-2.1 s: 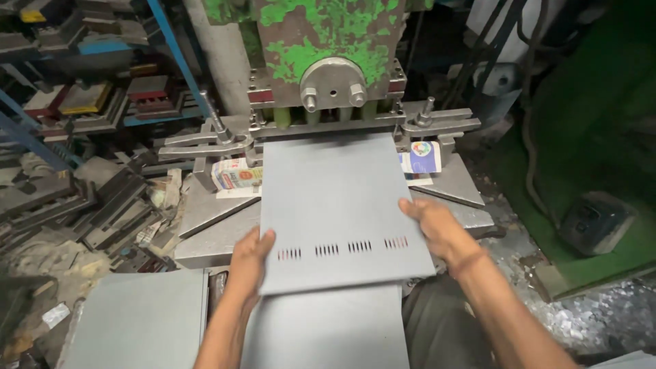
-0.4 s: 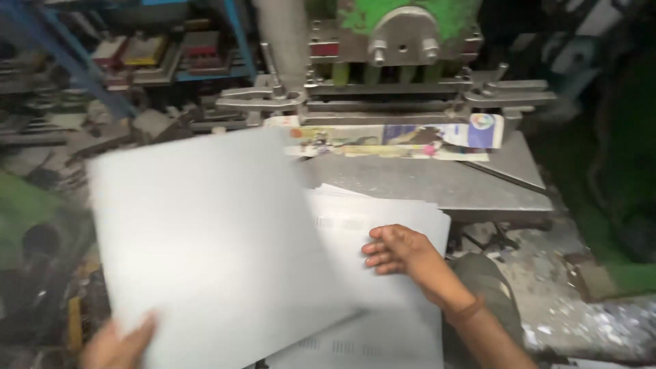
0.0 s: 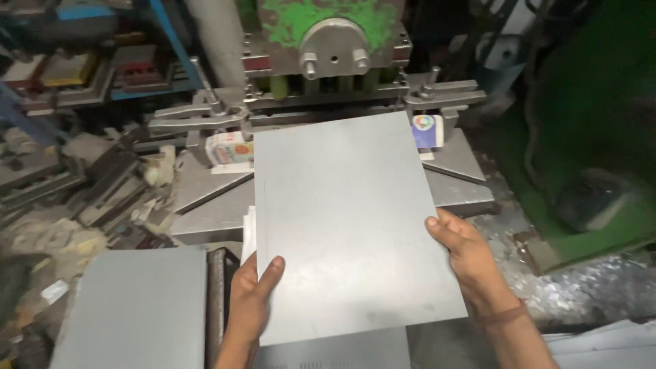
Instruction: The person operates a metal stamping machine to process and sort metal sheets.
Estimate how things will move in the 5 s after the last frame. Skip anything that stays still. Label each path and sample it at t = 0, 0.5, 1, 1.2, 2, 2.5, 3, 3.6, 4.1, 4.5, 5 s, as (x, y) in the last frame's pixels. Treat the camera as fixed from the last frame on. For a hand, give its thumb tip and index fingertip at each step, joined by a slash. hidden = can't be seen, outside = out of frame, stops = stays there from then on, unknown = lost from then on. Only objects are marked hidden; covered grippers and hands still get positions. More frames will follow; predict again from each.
grey metal sheet: (348, 228) (302, 265) (336, 183) (335, 162) (338, 160) (302, 259) (333, 179) (330, 165) (346, 165) (331, 278) (331, 278)
grey metal sheet: (135, 313) (135, 313) (135, 313) (135, 313) (135, 313) (135, 313) (135, 313) (135, 313) (135, 313) (242, 251) (311, 210)
left hand: (282, 260)/(285, 248) (256, 301)/(266, 273) (268, 191)/(279, 185) (274, 162)/(284, 161) (277, 149)/(283, 149) (262, 210)/(270, 200) (270, 202)/(278, 198) (270, 168)/(280, 170) unknown
right hand: (428, 223)/(408, 220) (302, 341)/(289, 311) (404, 188)/(390, 194) (396, 159)/(386, 167) (397, 154)/(387, 164) (338, 215)/(350, 165) (398, 169)/(384, 179) (387, 139)/(384, 146) (414, 149)/(404, 156) (422, 253)/(425, 235) (383, 207)/(369, 209)

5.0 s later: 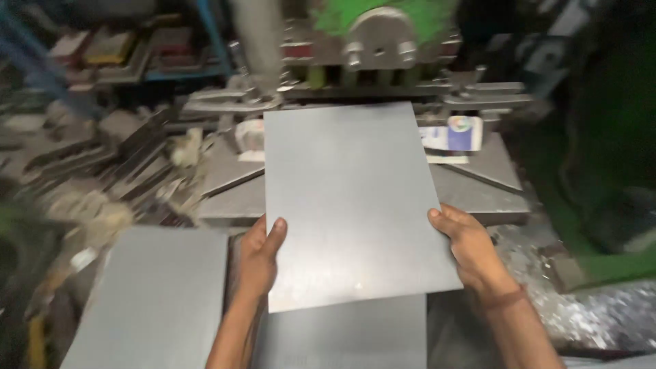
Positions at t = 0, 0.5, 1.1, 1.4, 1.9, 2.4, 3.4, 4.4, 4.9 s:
grey metal sheet: (354, 205) (383, 168) (386, 160) (348, 230) (376, 198) (376, 163) (374, 266) (359, 299) (359, 299)
grey metal sheet: (154, 302) (154, 302) (154, 302) (154, 302) (154, 302) (154, 302) (172, 320) (183, 305) (179, 306)
left hand: (282, 223)/(290, 214) (326, 152)/(331, 150) (322, 146)/(326, 144) (287, 206)/(294, 199) (311, 215)/(297, 196) (313, 161)/(324, 165) outside (142, 368)/outside (137, 338)/(106, 333)
right hand: (430, 212)/(413, 211) (452, 159)/(440, 164) (454, 159)/(442, 163) (428, 214)/(451, 170) (449, 196)/(434, 206) (442, 143)/(439, 149) (449, 288)/(455, 277) (424, 304)/(433, 288) (417, 304)/(422, 289)

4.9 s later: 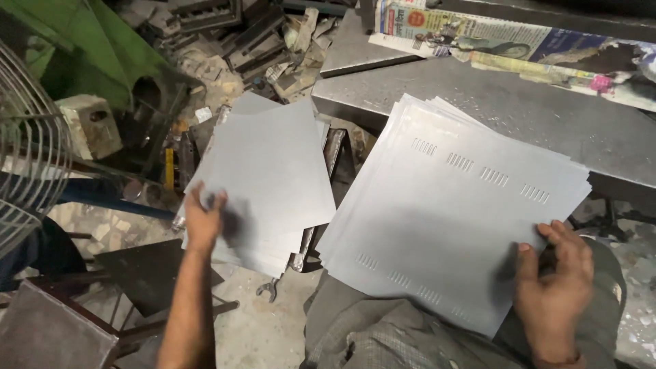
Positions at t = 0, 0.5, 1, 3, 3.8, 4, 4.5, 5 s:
grey metal sheet: (266, 176) (258, 208) (253, 200) (432, 126) outside outside (651, 51) (531, 178)
left hand: (225, 195)/(201, 183) (268, 252)/(240, 228) (236, 232)/(199, 217) unknown
right hand: (526, 249)/(542, 235) (521, 252)/(540, 234) (520, 252)/(538, 233) (555, 206)/(510, 203) outside outside outside/(634, 135) (527, 160)/(533, 149)

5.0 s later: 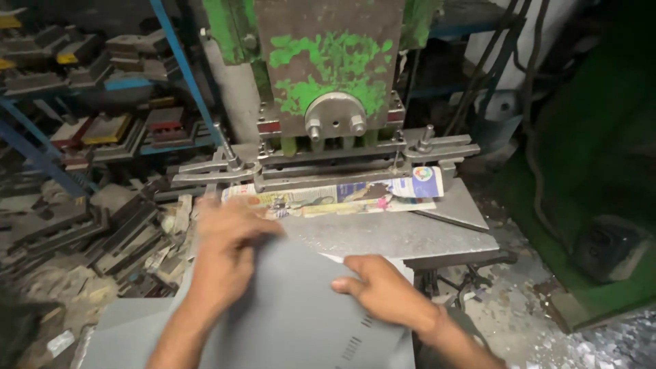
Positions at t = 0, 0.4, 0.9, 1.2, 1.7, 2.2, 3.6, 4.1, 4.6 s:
grey metal sheet: (302, 313) (353, 229) (345, 217) (338, 211) (344, 231) (337, 356) hidden hidden hidden
stack of slotted metal sheets: (402, 343) (402, 343) (402, 343) (402, 343) (402, 343) (337, 355) (534, 279) outside outside
left hand: (265, 253)/(273, 235) (287, 247)/(293, 238) (282, 218)/(290, 214) (275, 211)/(273, 218) (284, 244)/(285, 240) (283, 326)/(253, 298) unknown
right hand: (339, 281)/(345, 270) (412, 217)/(400, 226) (400, 197)/(391, 198) (400, 194)/(399, 199) (412, 222)/(405, 221) (400, 331)/(405, 320) (470, 303)/(465, 294) outside outside

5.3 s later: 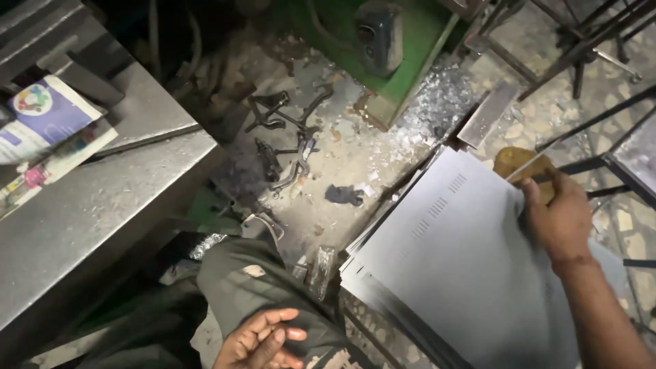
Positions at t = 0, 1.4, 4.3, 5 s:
stack of slotted metal sheets: (477, 272) (453, 266) hidden hidden
left hand: (279, 333)/(291, 312) (199, 366)/(209, 358) outside outside
right hand: (520, 187)/(535, 179) (516, 190)/(516, 199) (317, 204)/(316, 194) (280, 249)/(277, 237)

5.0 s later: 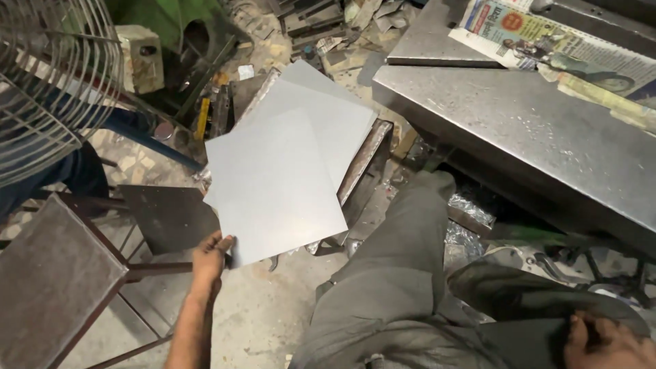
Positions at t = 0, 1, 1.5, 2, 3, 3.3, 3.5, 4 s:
grey metal sheet: (275, 187) (253, 143) (513, 134) outside outside (587, 146) (624, 191) (613, 160)
left hand: (230, 239)/(229, 231) (225, 172)/(220, 167) unknown
right hand: (574, 325)/(588, 320) (450, 265)/(448, 256) outside/(596, 237) outside outside outside outside outside

